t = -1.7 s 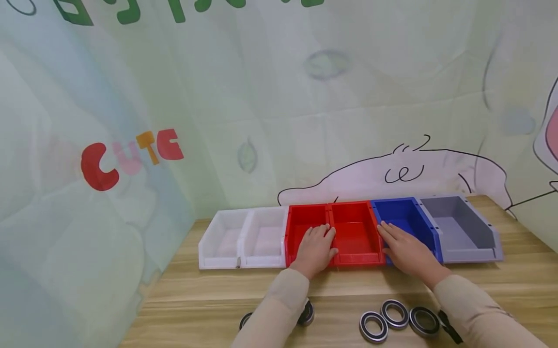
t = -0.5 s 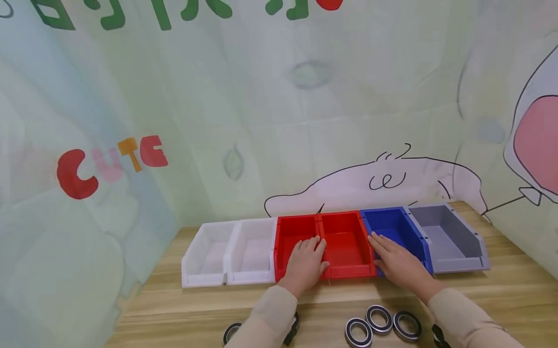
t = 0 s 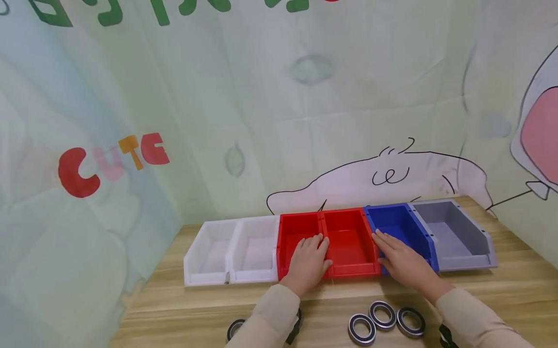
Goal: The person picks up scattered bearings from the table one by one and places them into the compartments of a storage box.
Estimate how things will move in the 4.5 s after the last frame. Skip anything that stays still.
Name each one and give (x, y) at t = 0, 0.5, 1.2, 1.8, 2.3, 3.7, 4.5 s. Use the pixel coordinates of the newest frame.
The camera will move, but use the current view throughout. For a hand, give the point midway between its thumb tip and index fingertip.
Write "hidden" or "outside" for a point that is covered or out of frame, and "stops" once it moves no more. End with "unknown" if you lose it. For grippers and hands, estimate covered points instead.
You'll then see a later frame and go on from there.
black and silver ball bearing: (411, 322) (411, 322) (411, 322) (411, 322) (407, 325) (439, 298) (469, 249)
right hand: (363, 246) (366, 248) (366, 253) (369, 262) (384, 327) (418, 301) (447, 251)

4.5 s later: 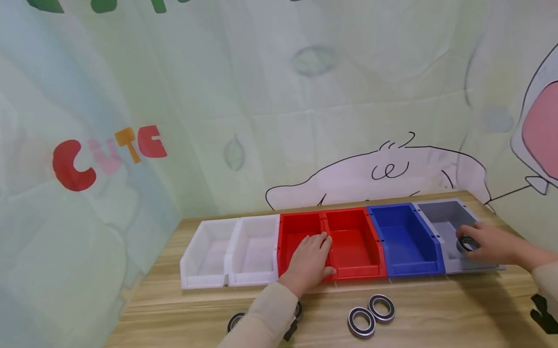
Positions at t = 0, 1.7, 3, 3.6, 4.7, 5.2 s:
black and silver ball bearing: (468, 244) hidden (448, 239) stops
black and silver ball bearing: (381, 308) (381, 308) (381, 308) (380, 310) (386, 307) (401, 287)

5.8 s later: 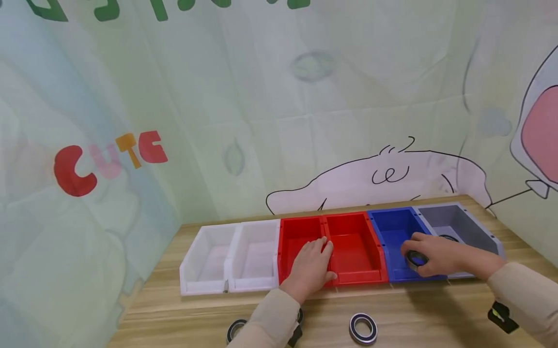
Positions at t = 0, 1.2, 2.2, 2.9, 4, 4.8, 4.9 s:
black and silver ball bearing: (417, 259) (394, 242) (394, 246) stops
black and silver ball bearing: (363, 329) (363, 329) (363, 329) (363, 329) (359, 335) (360, 321) (360, 315)
right hand: (396, 263) (378, 244) (382, 244) (388, 282) (331, 343) (344, 324) (344, 319)

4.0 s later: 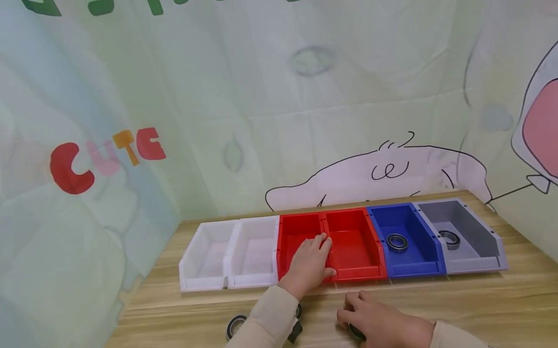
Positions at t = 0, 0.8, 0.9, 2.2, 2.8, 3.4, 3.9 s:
black and silver ball bearing: (357, 331) (359, 317) (358, 311) (346, 252) (342, 247) (343, 250) hidden
left hand: (321, 255) (322, 255) (322, 255) (321, 255) (321, 255) (321, 256) (313, 262)
right hand: (330, 339) (342, 320) (343, 315) (330, 255) (329, 248) (325, 246) (319, 250)

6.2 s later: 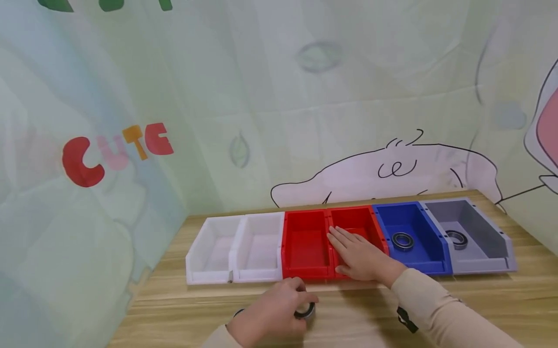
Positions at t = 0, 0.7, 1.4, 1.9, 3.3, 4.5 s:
black and silver ball bearing: (304, 309) (295, 270) (312, 245) (318, 250) (312, 249) (312, 249)
left hand: (302, 310) (292, 270) (305, 247) (308, 251) (301, 277) (273, 307)

